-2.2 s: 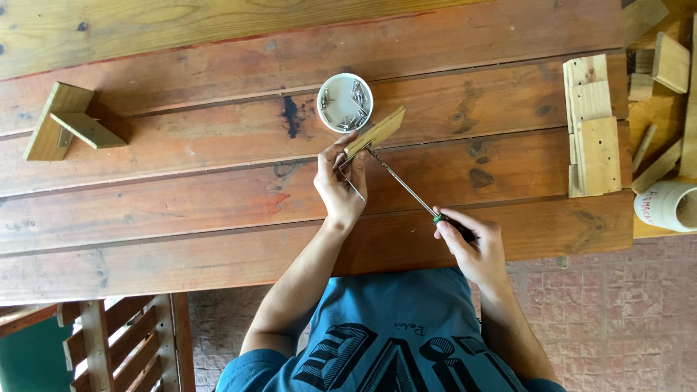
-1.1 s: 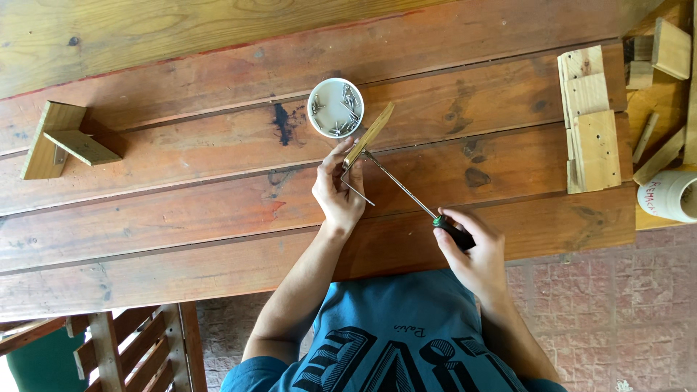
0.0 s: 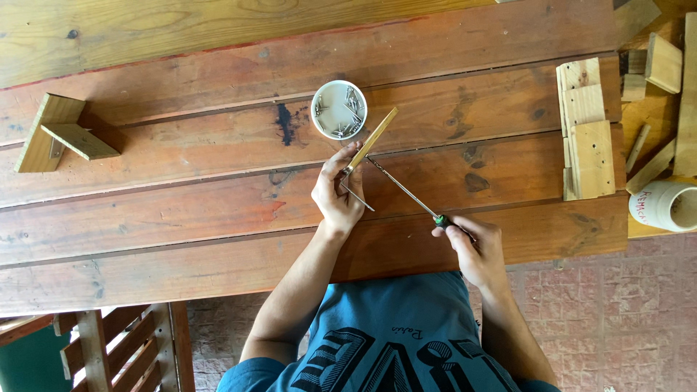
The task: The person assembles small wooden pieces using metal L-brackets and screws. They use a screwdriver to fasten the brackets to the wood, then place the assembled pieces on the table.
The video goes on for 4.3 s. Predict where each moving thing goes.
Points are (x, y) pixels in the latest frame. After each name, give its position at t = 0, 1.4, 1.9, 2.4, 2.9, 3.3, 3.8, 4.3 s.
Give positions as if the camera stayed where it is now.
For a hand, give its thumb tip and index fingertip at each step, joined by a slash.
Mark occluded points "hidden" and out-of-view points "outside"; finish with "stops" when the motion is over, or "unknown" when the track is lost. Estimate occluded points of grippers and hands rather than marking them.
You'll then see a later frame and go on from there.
left hand: (360, 162)/(352, 161) (348, 164)/(340, 163) stops
right hand: (448, 231)/(439, 238) (449, 228)/(437, 236) (451, 227)/(438, 238) (446, 228)/(434, 243) (443, 230)/(433, 226) (436, 226)/(442, 215) (429, 233)/(431, 226) (428, 235)/(435, 226)

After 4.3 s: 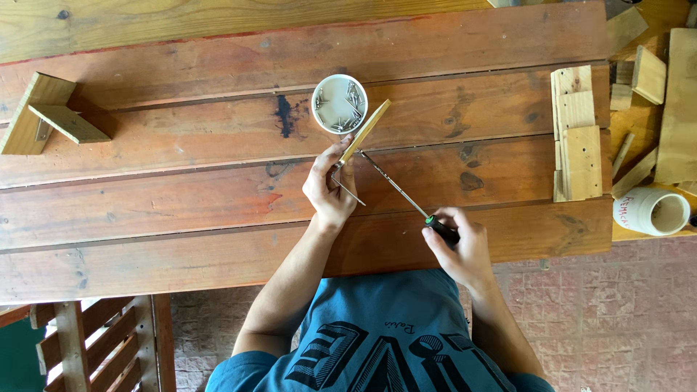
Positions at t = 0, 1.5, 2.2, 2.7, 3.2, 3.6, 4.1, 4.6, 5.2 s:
screwdriver with black and green handle: (417, 208) (420, 208) (420, 208) (418, 206) (423, 206) (482, 187) (529, 172) stops
small wooden board with holes: (365, 131) (365, 131) (366, 131) (362, 131) (363, 131) (381, 134) (458, 150) (477, 153) (416, 172)
metal L-bracket: (333, 176) (334, 177) (334, 177) (330, 176) (329, 170) (341, 169) (415, 167) (434, 171) (380, 204)
small metal screw: (359, 151) (360, 152) (360, 152) (358, 150) (358, 148) (372, 149) (447, 158) (467, 161) (419, 188)
left hand: (351, 155)/(344, 153) (353, 155)/(345, 152) (351, 157)/(344, 153) (347, 157)/(337, 151) (348, 158)/(331, 151) (364, 153)/(344, 147) (441, 159)/(421, 150) (457, 162)/(438, 152) (398, 193)/(382, 185)
right hand: (427, 230)/(433, 222) (429, 229)/(433, 222) (439, 228)/(433, 232) (436, 227)/(431, 225) (438, 224)/(449, 217) (492, 211)/(506, 209) (539, 193)/(550, 196) (539, 196)/(563, 194) (418, 191)/(422, 186)

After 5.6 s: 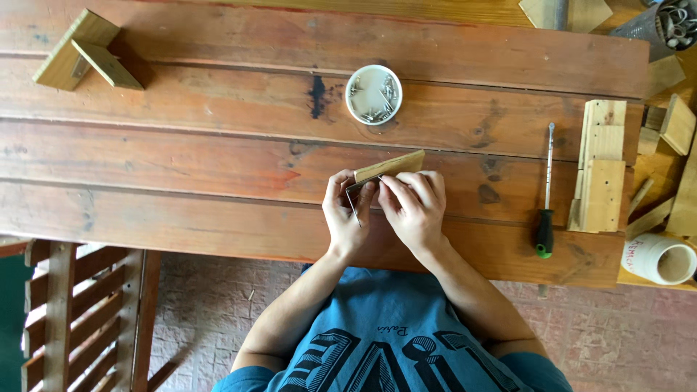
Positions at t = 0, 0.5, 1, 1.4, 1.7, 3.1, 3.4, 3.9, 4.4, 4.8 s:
small wooden board with holes: (390, 167) (371, 149) (372, 155) (364, 163) (366, 170) (395, 189) stops
metal L-bracket: (347, 189) (337, 168) (341, 164) (342, 167) (338, 170) (369, 197) (373, 197) (413, 148) (406, 140) (409, 139)
small metal screw: (380, 179) (373, 173) (366, 167) (361, 162) (372, 133) hidden hidden hidden hidden hidden
left hand: (366, 183)/(354, 173) (352, 162)/(341, 152) (358, 164)/(349, 149) (358, 165)/(351, 148) (357, 164)/(349, 147) (366, 194)/(363, 178) (370, 194)/(370, 189) (392, 167)/(394, 160) (388, 162)/(383, 157) (373, 206)/(369, 168)
right hand: (384, 180)/(383, 178) (368, 157)/(359, 157) (357, 161)/(356, 167) (363, 158)/(361, 162) (377, 136)/(377, 138) (402, 207)/(399, 186) (393, 206)/(395, 185) (431, 170)/(428, 167) (432, 157)/(428, 152) (413, 213)/(419, 187)

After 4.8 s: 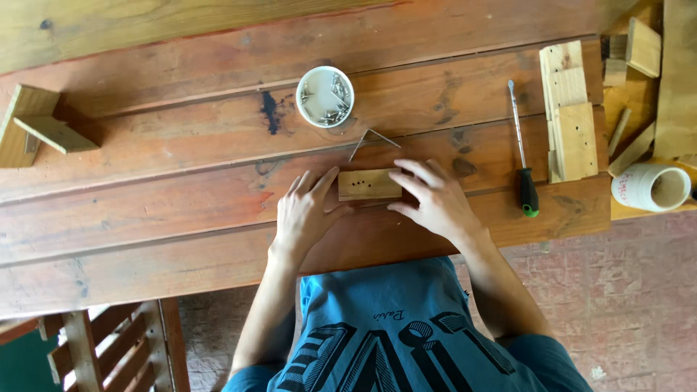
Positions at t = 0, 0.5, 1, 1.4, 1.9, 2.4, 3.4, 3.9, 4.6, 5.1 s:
small wooden board with holes: (370, 184) (450, 194) (599, 148) (590, 140) (581, 137) (581, 137) (581, 137) (581, 137) hidden hidden
metal L-bracket: (368, 131) (368, 131) (368, 131) (368, 131) (368, 131) (368, 128) (274, 226) (140, 297) outside outside
left hand: (349, 206)/(336, 169) (418, 200)/(417, 169) (575, 133)/(587, 118) (575, 127)/(585, 114) (437, 179)/(437, 174) (352, 160)/(345, 156) (274, 263)/(270, 260) (148, 332)/(140, 331) outside outside
right hand: (390, 203)/(389, 176) (467, 222)/(477, 203) (587, 180)/(625, 179) (590, 170)/(622, 169) (495, 184)/(500, 180) (394, 148)/(397, 141) (302, 234)/(301, 233) (164, 300)/(159, 302) outside outside

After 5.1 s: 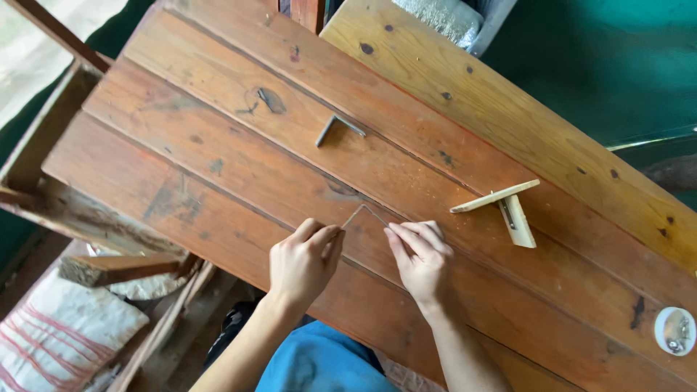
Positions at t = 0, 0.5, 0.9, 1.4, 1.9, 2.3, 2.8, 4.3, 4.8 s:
metal L-bracket: (363, 206) (354, 165) (345, 128) (343, 117) stops
T-shaped wooden assembly: (505, 204) (505, 204) (505, 204) (505, 204) (505, 204) (505, 204) (505, 204) (505, 204) (519, 200)
left hand: (339, 235)/(339, 234) (319, 185)/(319, 179) (323, 151)/(319, 149) (324, 147)/(318, 143) (325, 144)/(322, 133) (324, 142)/(323, 133) (327, 147)/(320, 133) (500, 221)/(506, 195) (506, 218)/(533, 178)
right hand: (388, 229)/(389, 225) (363, 188)/(364, 184) (367, 143)/(368, 141) (369, 130)/(371, 128) (365, 128)/(367, 121) (367, 127)/(369, 123) (367, 154)/(373, 145) (540, 276)/(562, 266) (528, 232)/(554, 219)

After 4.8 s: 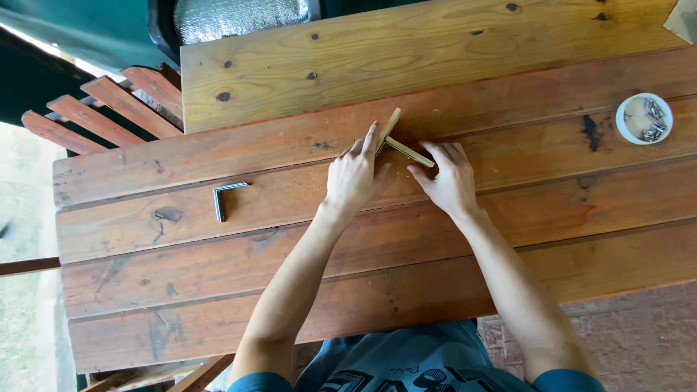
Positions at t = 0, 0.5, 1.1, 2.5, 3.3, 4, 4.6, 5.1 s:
T-shaped wooden assembly: (390, 142) (389, 141) (413, 162) (655, 265) outside outside stops
left hand: (386, 168)/(375, 124) (376, 157)/(377, 133) (406, 181)/(405, 140) (656, 275)/(661, 252) outside outside/(684, 168) outside/(694, 168) outside
right hand: (411, 165)/(420, 141) (407, 160)/(410, 149) (438, 179)/(442, 173) outside outside outside outside outside

